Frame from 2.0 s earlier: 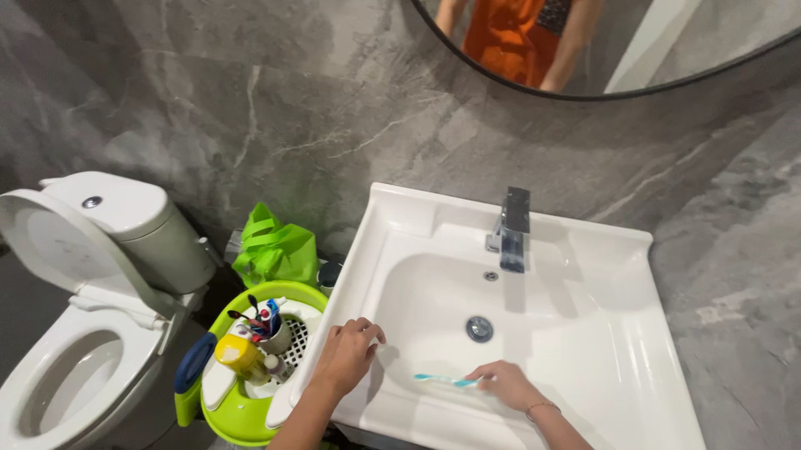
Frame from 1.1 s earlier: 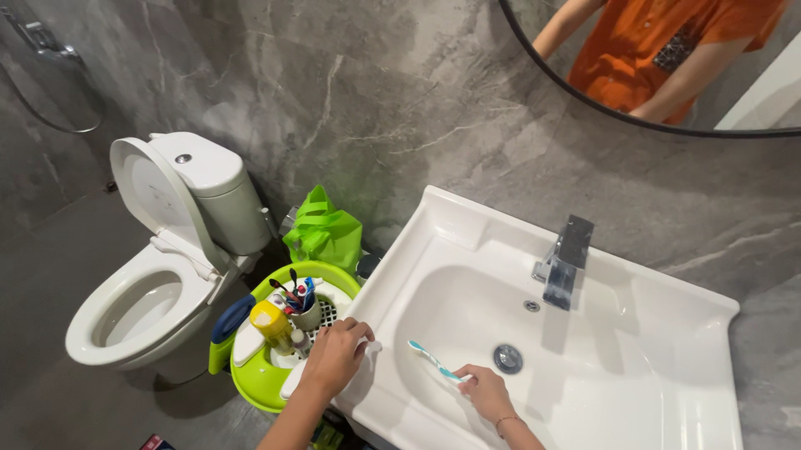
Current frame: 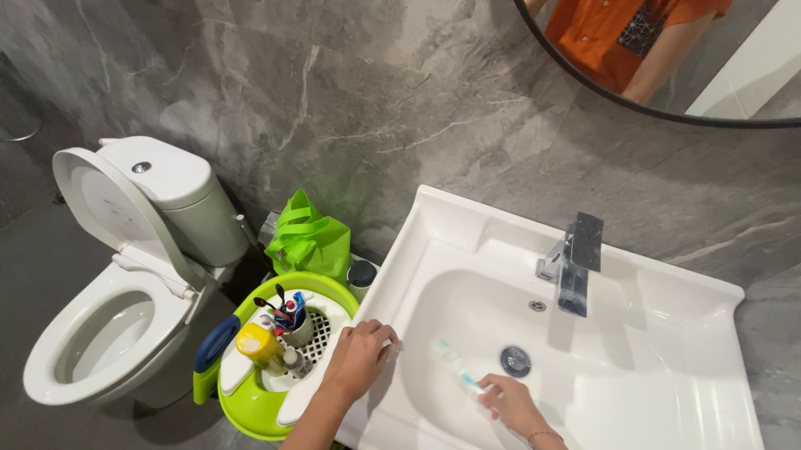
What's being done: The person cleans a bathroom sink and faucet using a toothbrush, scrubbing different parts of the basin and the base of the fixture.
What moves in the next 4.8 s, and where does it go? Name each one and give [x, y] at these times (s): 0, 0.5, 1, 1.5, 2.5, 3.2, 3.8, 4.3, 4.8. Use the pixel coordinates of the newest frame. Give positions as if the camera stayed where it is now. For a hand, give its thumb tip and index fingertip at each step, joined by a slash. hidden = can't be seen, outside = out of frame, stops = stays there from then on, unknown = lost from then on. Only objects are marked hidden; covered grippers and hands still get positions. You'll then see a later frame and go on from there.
teal and white toothbrush: [466, 378] [445, 355] [440, 329] [472, 357] [488, 359] [490, 398] [529, 413] [471, 382] [432, 328]
left hand: [387, 349]/[392, 343] [380, 335]/[386, 331] [377, 320]/[382, 315] [388, 320]/[394, 315] [400, 328]/[405, 325] [416, 332]/[423, 328] [421, 347]/[428, 344] [399, 324]/[411, 317] [377, 297]/[387, 285]
right hand: [483, 399]/[481, 392] [457, 379]/[456, 373] [441, 350]/[442, 349] [473, 374]/[477, 372] [489, 374]/[496, 371] [506, 418]/[509, 413] [545, 435]/[547, 429] [487, 402]/[489, 399] [436, 343]/[435, 344]

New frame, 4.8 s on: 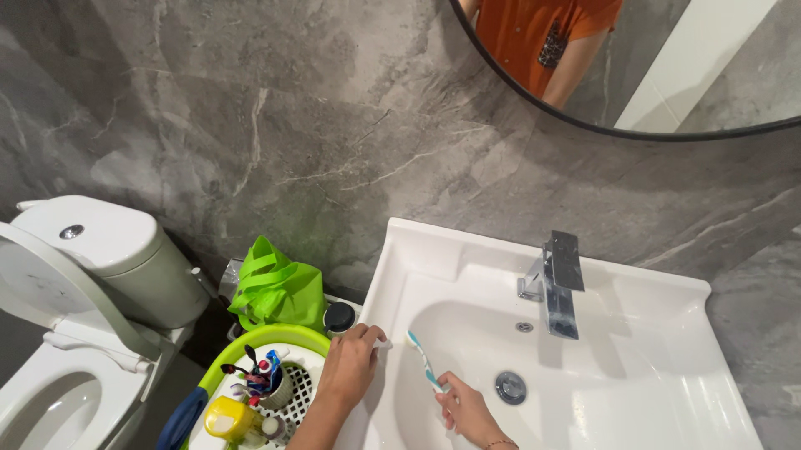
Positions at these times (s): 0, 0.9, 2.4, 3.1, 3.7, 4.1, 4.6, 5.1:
teal and white toothbrush: [431, 375] [465, 313] hidden [484, 353] [498, 347] [483, 373] [549, 355] [547, 332]
left hand: [372, 355]/[381, 340] [388, 332]/[397, 321] [401, 322]/[410, 319] [407, 347]/[416, 343] [412, 351]/[421, 347] [423, 353]/[432, 348] [444, 351]/[452, 348] [470, 340]/[477, 336]
right hand: [438, 392]/[436, 393] [491, 325]/[480, 308] [472, 318]/[461, 299] [506, 394]/[491, 357] [526, 377]/[505, 348] [506, 417]/[491, 379] [578, 378]/[565, 359] [602, 341]/[586, 334]

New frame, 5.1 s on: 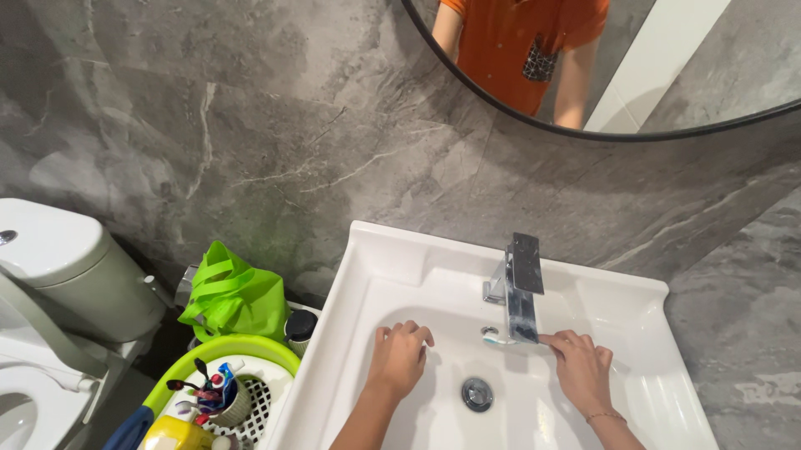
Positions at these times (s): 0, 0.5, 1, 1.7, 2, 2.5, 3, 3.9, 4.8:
teal and white toothbrush: [503, 341] [499, 330] [498, 331] [502, 345] [538, 339] [507, 347] [558, 324] [571, 323] [557, 341]
left hand: [419, 351]/[427, 347] [427, 338]/[434, 332] [420, 334]/[428, 328] [425, 345]/[432, 341] [426, 349]/[435, 344] [423, 353]/[432, 348] [453, 348]/[464, 342] [465, 341]/[476, 336] [441, 339]/[450, 333]
right hand: [557, 350]/[542, 343] [551, 335]/[537, 328] [542, 339]/[533, 333] [564, 345]/[542, 334] [571, 339]/[546, 331] [562, 341]/[544, 332] [589, 326]/[568, 319] [606, 318]/[580, 317] [577, 336]/[562, 335]

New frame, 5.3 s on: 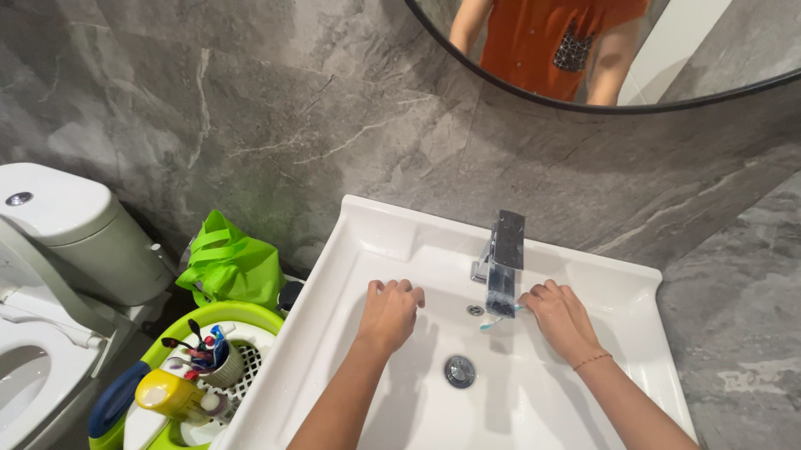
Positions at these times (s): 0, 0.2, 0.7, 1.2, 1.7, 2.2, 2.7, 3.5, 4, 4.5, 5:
teal and white toothbrush: [514, 309] [517, 313] [479, 313] [520, 316] [520, 343] [530, 369] [540, 331] [575, 338] [587, 323] [571, 309] [522, 370]
left hand: [406, 310]/[417, 306] [408, 312]/[417, 308] [397, 317]/[408, 312] [405, 322]/[417, 317] [409, 324]/[420, 319] [412, 334]/[420, 330] [416, 340]/[428, 335] [430, 334]/[443, 329] [437, 330]/[448, 325] [423, 320]/[436, 315] [394, 330]/[406, 327]
right hand: [543, 311]/[528, 306] [536, 314]/[525, 311] [510, 319]/[510, 308] [550, 319]/[532, 316] [547, 343]/[533, 341] [553, 378]/[542, 376] [576, 339]/[553, 328] [604, 342]/[582, 333] [615, 316]/[593, 311] [603, 308]/[577, 298] [548, 386]/[530, 374]

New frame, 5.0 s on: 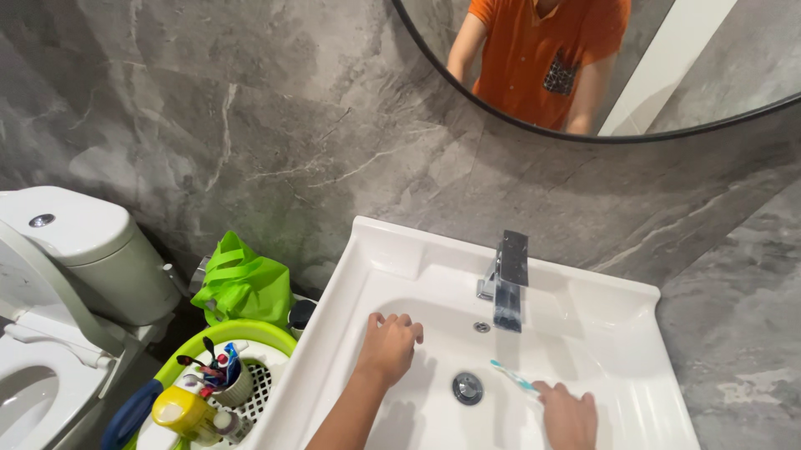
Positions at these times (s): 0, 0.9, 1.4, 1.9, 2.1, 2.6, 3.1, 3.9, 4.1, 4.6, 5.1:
teal and white toothbrush: [526, 385] [445, 378] [449, 373] [437, 354] [424, 340] [412, 323] [402, 308] [399, 295] [397, 291] [396, 310] [454, 399]
left hand: [404, 346]/[415, 343] [371, 352]/[382, 351] [350, 350]/[361, 347] [345, 349]/[355, 347] [342, 347]/[353, 344] [337, 336]/[349, 332] [338, 323]/[348, 318] [336, 321]/[348, 316] [334, 320]/[347, 316] [334, 333]/[345, 329] [348, 364]/[357, 360]
right hand: [552, 401]/[534, 389] [472, 398]/[456, 378] [460, 394]/[452, 374] [451, 379]/[447, 355] [446, 353]/[435, 334] [422, 312]/[419, 314] [410, 295]/[408, 296] [414, 288]/[409, 288] [415, 287]/[407, 285] [416, 321]/[410, 313] [460, 429]/[457, 410]

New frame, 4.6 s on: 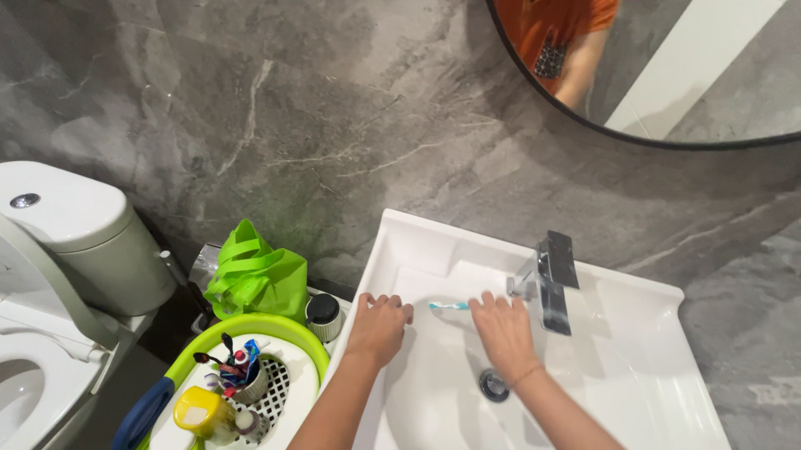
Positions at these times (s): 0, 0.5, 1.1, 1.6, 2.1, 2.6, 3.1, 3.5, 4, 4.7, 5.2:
teal and white toothbrush: [462, 306] [503, 394] [521, 398] [538, 396] [552, 397] [558, 399] [563, 405] [563, 411] [568, 421] [519, 410] [530, 401]
left hand: [395, 329]/[406, 324] [411, 360]/[420, 357] [441, 371]/[451, 370] [462, 369]/[472, 367] [453, 364]/[465, 362] [460, 370]/[470, 368] [464, 374]/[474, 372] [464, 376]/[473, 375] [462, 382]/[473, 381] [447, 384]/[458, 384] [444, 379]/[455, 379]
right hand: [484, 318]/[477, 310] [513, 424]/[506, 405] [542, 422]/[534, 400] [560, 421]/[547, 397] [577, 420]/[560, 397] [585, 421]/[564, 398] [592, 430]/[569, 403] [595, 434]/[572, 409] [599, 445]/[575, 419] [546, 435]/[527, 410] [558, 424]/[542, 399]

